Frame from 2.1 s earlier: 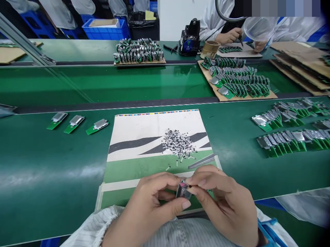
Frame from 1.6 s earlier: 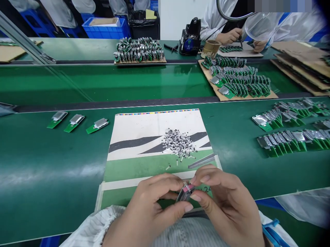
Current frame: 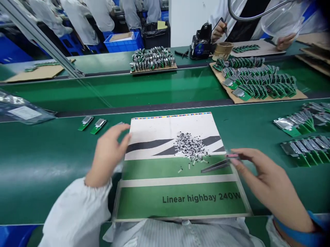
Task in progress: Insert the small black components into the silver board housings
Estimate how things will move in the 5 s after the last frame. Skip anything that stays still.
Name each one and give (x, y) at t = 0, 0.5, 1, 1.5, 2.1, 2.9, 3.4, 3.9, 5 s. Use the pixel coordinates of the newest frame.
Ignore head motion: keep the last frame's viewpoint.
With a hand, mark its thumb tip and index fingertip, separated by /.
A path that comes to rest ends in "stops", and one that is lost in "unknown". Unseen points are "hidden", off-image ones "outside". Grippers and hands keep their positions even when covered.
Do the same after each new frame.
green circuit board with silver housing: (233, 156) (285, 146) (285, 150) stops
green circuit board with silver housing: hidden hidden (148, 159) (176, 175) (197, 189) (200, 198) (198, 197) (196, 194) (201, 193)
small black component: hidden hidden hidden hidden (213, 180) (202, 188) (200, 188) hidden hidden
right hand: (235, 162)/(230, 155) (279, 143)/(278, 143) (234, 151)/(236, 151) (215, 160)/(213, 167) (219, 182)/(213, 181) (215, 193)/(210, 195) (210, 193)/(212, 196) (207, 194)/(213, 186) (203, 197)/(205, 183)

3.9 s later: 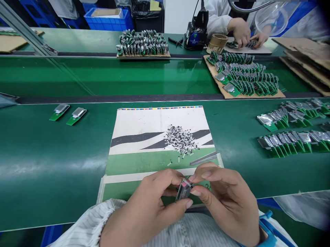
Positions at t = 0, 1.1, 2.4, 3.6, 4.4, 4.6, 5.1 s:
green circuit board with silver housing: (184, 190) (189, 187) (261, 144) stops
green circuit board with silver housing: (77, 115) (77, 115) (117, 145) (179, 179) (186, 187) (185, 187) (183, 184)
small black component: hidden hidden hidden (199, 161) (190, 177) (189, 177) (185, 175)
left hand: (191, 201)/(189, 195) (182, 195)/(189, 189) (128, 150)/(122, 140) (178, 180)/(179, 169) (189, 199)/(190, 190) (187, 200)/(193, 189) (186, 196)/(188, 189)
right hand: (195, 188)/(202, 181) (191, 191)/(194, 178) (252, 139)/(255, 136) (206, 164)/(200, 165) (200, 188)/(195, 186) (199, 186)/(196, 187) (195, 181)/(195, 182)

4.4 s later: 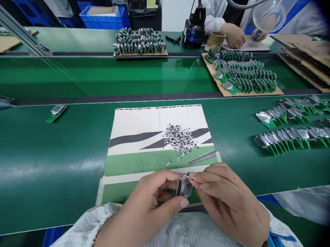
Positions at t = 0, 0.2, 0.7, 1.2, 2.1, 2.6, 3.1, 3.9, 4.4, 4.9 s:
green circuit board with silver housing: (184, 187) (184, 187) (180, 184) (180, 187) (190, 172) (260, 140) (256, 143) stops
green circuit board with silver housing: (56, 113) (56, 113) (56, 113) (56, 113) (56, 113) (83, 115) (95, 116) (160, 175) (176, 183) (176, 185)
small black component: hidden hidden hidden hidden hidden hidden hidden (180, 160) (181, 172) (180, 175)
left hand: (188, 199)/(189, 189) (186, 200)/(191, 189) (185, 195)/(187, 188) (182, 197)/(188, 189) (168, 179)/(169, 162) unknown
right hand: (199, 187)/(194, 186) (198, 185)/(195, 187) (194, 180)/(193, 182) (193, 180)/(193, 174) (188, 174)/(183, 167) (255, 142)/(255, 141) (202, 151)/(202, 152) (183, 160)/(181, 165) (188, 177)/(182, 180) (192, 179)/(189, 185)

